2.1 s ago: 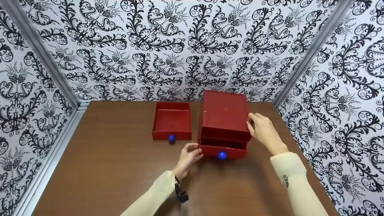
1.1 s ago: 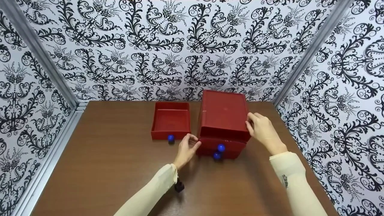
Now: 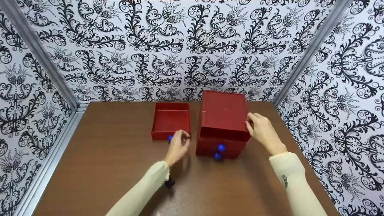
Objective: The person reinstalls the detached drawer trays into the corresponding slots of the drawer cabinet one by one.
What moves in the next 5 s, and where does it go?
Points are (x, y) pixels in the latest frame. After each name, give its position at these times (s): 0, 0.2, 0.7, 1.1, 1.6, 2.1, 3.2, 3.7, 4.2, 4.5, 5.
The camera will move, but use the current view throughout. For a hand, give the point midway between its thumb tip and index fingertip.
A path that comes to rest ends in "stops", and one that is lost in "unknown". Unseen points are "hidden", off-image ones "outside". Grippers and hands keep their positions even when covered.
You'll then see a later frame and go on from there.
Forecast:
left hand: (189, 140) (174, 132) (152, 126) (153, 127) (153, 131) (153, 131) (153, 130) (154, 130) stops

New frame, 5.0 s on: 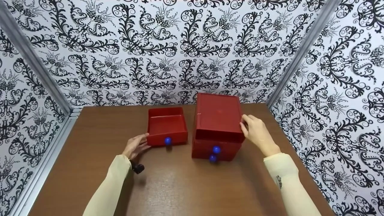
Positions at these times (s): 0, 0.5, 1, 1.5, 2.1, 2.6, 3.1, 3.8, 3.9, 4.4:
red drawer tray with blue knob: (167, 127) (165, 129) (165, 133) (163, 136) (163, 141) (163, 146) (162, 150) (162, 158) (162, 160) (166, 165)
left hand: (148, 136) (145, 140) (142, 145) (140, 148) (136, 152) (134, 157) (133, 160) (130, 166) (131, 167) (133, 172)

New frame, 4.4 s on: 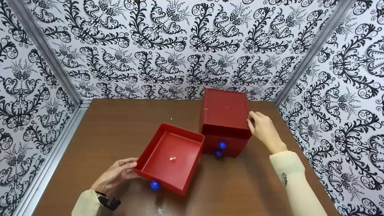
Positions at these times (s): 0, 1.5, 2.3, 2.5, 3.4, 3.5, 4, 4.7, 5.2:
red drawer tray with blue knob: (172, 158) (195, 167) (207, 170) (209, 170) (212, 166) (212, 166) (212, 164) (218, 160) (222, 157)
left hand: (140, 163) (161, 167) (173, 164) (175, 163) (179, 160) (179, 160) (179, 158) (185, 159) (191, 158)

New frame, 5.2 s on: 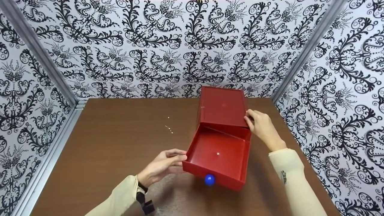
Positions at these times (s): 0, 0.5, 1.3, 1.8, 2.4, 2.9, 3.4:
red drawer tray with blue knob: (218, 155) (222, 152) (226, 146) (225, 143) (226, 141) (225, 136) hidden
left hand: (188, 157) (194, 157) (202, 155) (202, 150) (203, 146) (203, 138) unknown

